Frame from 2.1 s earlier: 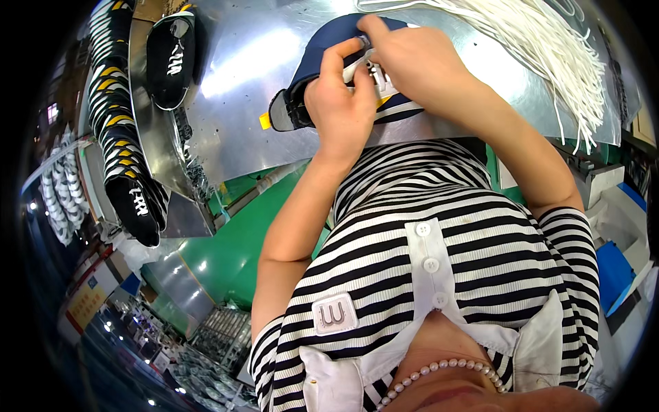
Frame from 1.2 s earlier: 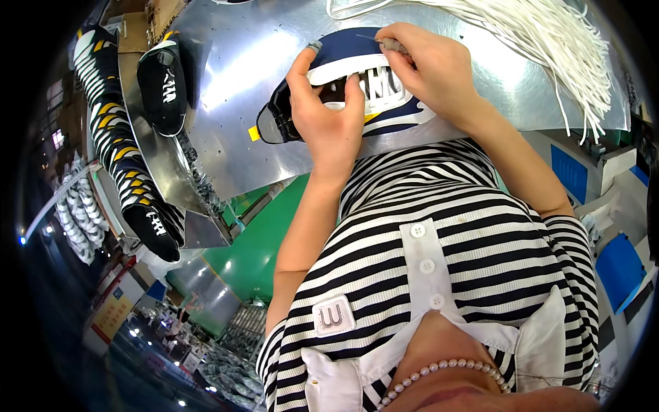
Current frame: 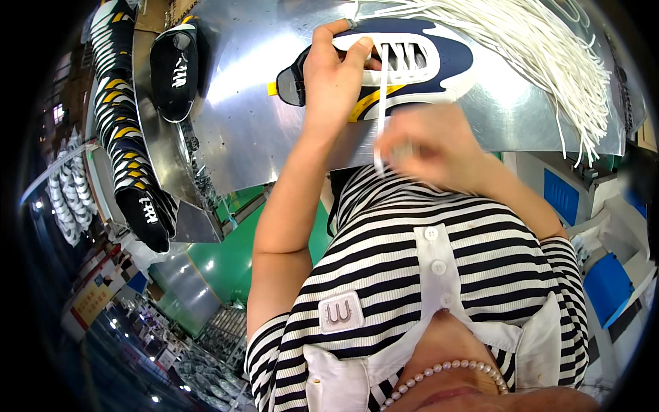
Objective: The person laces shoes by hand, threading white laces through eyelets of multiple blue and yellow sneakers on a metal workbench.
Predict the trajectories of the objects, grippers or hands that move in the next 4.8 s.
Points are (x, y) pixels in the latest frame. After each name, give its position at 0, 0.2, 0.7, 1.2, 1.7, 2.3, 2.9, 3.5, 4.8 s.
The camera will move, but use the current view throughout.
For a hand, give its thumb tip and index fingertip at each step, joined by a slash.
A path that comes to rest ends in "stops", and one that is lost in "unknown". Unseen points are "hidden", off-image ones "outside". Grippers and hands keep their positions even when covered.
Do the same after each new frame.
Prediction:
navy, white and yellow sneaker upper: (379, 68) (383, 64) (382, 72) (375, 70) (373, 69) (380, 84) (376, 84) (371, 91) (175, 59)
small lacing awl: (410, 150) (427, 104) (436, 84) hidden hidden (436, 59) (409, 102) (446, 84) (371, 18)
white shoelace: (386, 77) (401, 67) (399, 68) (396, 68) (392, 66) (403, 86) (398, 72) (396, 81) (177, 57)
left hand: (368, 44)/(347, 28) (388, 83)/(357, 47) (380, 99)/(369, 81) (394, 93)/(369, 77) (389, 105)/(381, 90) (389, 119)/(384, 102) (379, 77)/(371, 66) (376, 75)/(369, 70) outside
right hand: (389, 153)/(380, 147) (405, 110)/(398, 95) (402, 88)/(402, 86) (415, 102)/(419, 95) (404, 98)/(408, 100) (420, 63)/(424, 49) (409, 107)/(402, 97) (428, 92)/(421, 79) (356, 31)/(363, 23)

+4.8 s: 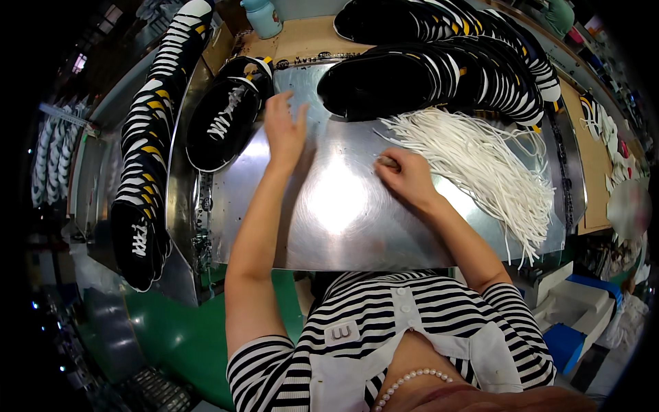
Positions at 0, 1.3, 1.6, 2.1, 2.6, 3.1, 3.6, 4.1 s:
navy, white and yellow sneaker upper: (376, 87) (342, 193) (328, 233) (338, 196) (341, 200) (341, 203) (326, 202) (330, 196)
small lacing awl: (386, 161) (415, 245) (388, 203) (390, 204) (394, 210) (405, 203) (427, 192) (416, 178)
white shoelace: hidden (412, 259) (390, 223) (378, 214) (381, 224) (393, 229) stops
left hand: (308, 105)/(291, 94) (327, 194)/(323, 169) (324, 219)/(315, 235) (357, 196)/(370, 195) (364, 200)/(371, 201) (371, 204)/(373, 197) (342, 201)/(355, 198) (350, 223)/(345, 209)
right hand: (374, 168)/(379, 163) (405, 257)/(397, 253) (373, 204)/(367, 206) (378, 205)/(373, 208) (390, 216)/(391, 204) (391, 207)/(395, 199) (415, 201)/(418, 179) (395, 185)/(394, 179)

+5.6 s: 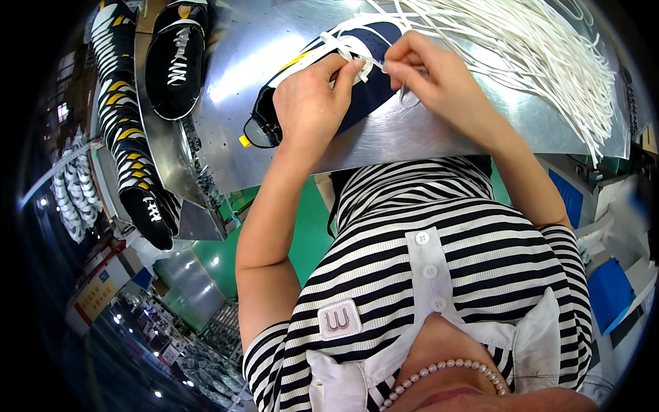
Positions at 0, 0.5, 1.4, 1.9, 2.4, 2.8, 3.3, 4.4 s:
navy, white and yellow sneaker upper: (332, 78) (334, 77) (307, 98) (315, 106) (326, 87) (392, 77) (366, 76) (358, 80)
small lacing awl: (414, 68) (395, 70) (400, 52) (408, 58) (441, 56) (504, 60) (469, 61) (420, 69)
white shoelace: (358, 51) (359, 48) (366, 123) (368, 122) (306, 92) (295, 92) (398, 123) (402, 101)
left hand: (360, 62)/(346, 74) (362, 71)/(351, 69) (338, 107)/(342, 108) (329, 103)/(332, 99) (219, 103)/(216, 103) (158, 146)/(157, 150) (318, 122)/(317, 114) (378, 67)/(372, 63)
right hand: (386, 63)/(389, 60) (388, 72)/(395, 70) (367, 80)/(381, 40) (374, 82)/(396, 53) (408, 72)/(421, 52) (480, 67)/(487, 59) (441, 68)/(460, 47) (405, 72)/(411, 57)

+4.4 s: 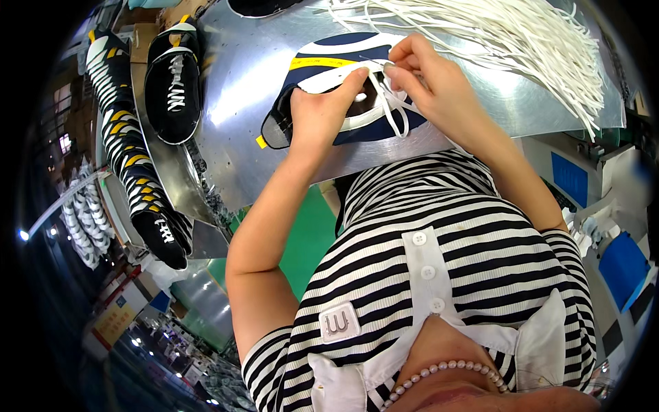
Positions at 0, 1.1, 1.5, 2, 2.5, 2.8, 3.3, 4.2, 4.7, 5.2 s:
navy, white and yellow sneaker upper: (345, 89) (350, 91) (354, 103) (346, 89) (354, 86) (352, 86) (354, 93) (363, 100) (346, 108) (347, 112)
small lacing awl: (402, 70) (371, 44) (382, 34) (409, 81) (403, 101) (397, 97) (386, 91) (382, 72) (379, 60) (385, 67)
white shoelace: (389, 103) (393, 95) (258, 135) (383, 78) (379, 78) (368, 78) (414, 126) (395, 97) (392, 102) (386, 105)
left hand: (362, 74)/(356, 71) (370, 81)/(364, 70) (102, 330)/(106, 317) (367, 112)/(352, 103) (374, 109)/(362, 93) (373, 111)/(361, 91) (382, 124)/(364, 113) (387, 134)/(370, 115) (370, 101)/(346, 80) (360, 99)/(342, 93)
right hand: (387, 75)/(392, 60) (370, 53)/(370, 39) (382, 43)/(384, 30) (405, 87)/(397, 63) (402, 104)/(403, 89) (383, 103)/(388, 85) (382, 102)/(374, 94) (410, 26)/(398, 19) (357, 81)/(353, 69) (368, 80)/(364, 65)

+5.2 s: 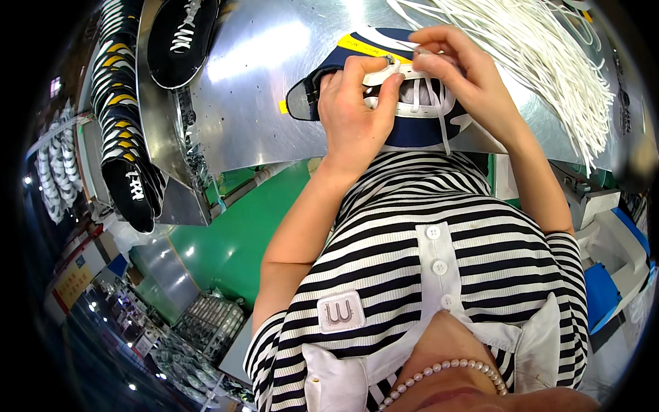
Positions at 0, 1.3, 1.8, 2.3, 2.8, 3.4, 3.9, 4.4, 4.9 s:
navy, white and yellow sneaker upper: (379, 89) (398, 71) (382, 36) (405, 43) (386, 58) (390, 60) (391, 57) (393, 56) (391, 66)
small lacing awl: (438, 57) (481, 58) (448, 180) (456, 112) (456, 46) (470, 59) (493, 104) (451, 94) (430, 82)
white shoelace: (424, 93) (430, 73) (407, 38) (439, 59) (430, 57) (432, 59) (427, 55) (435, 53) (435, 68)
left hand: (396, 80)/(379, 68) (385, 76)/(364, 41) (401, 59)/(388, 45) (421, 80)/(423, 59) (410, 83)/(401, 62) (422, 85)/(396, 69) (425, 83)/(397, 68) (425, 84)/(399, 69) (413, 97)/(407, 88)
right hand: (419, 62)/(414, 48) (461, 57)/(464, 53) (458, 168)/(453, 160) (434, 120)/(435, 122) (432, 48)/(430, 41) (459, 61)/(460, 45) (475, 104)/(482, 81) (447, 95)/(450, 92) (435, 94)/(443, 87)

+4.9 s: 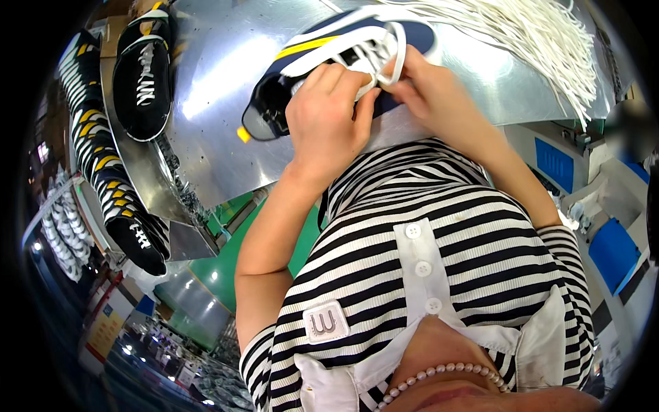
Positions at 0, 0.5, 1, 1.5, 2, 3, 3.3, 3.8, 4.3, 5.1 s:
navy, white and yellow sneaker upper: (338, 68) (334, 77) (349, 75) (330, 85) (324, 86) (330, 80) (331, 77) (340, 63) (338, 71) (341, 61)
small lacing awl: (384, 73) (358, 67) (368, 52) (379, 36) (387, 55) (402, 20) (367, 59) (405, 109) (402, 79) (380, 75)
white shoelace: (385, 56) (371, 95) (391, 68) (368, 78) (367, 75) (354, 69) (346, 81) (362, 60) (360, 58) (361, 50)
left hand: (370, 93)/(360, 86) (354, 101)/(356, 95) (374, 103)/(362, 77) (354, 64)/(311, 48) (346, 67)/(311, 50) (332, 77)/(304, 47) (336, 65)/(318, 41) (338, 83)/(306, 54) (348, 102)/(331, 85) (367, 95)/(357, 79)
right hand: (393, 84)/(400, 73) (376, 80)/(373, 65) outside (353, 47)/(349, 41) (379, 60)/(381, 52) (368, 34)/(363, 21) (358, 67)/(345, 58) (383, 109)/(375, 95) (370, 85)/(375, 77) (367, 83)/(378, 79)

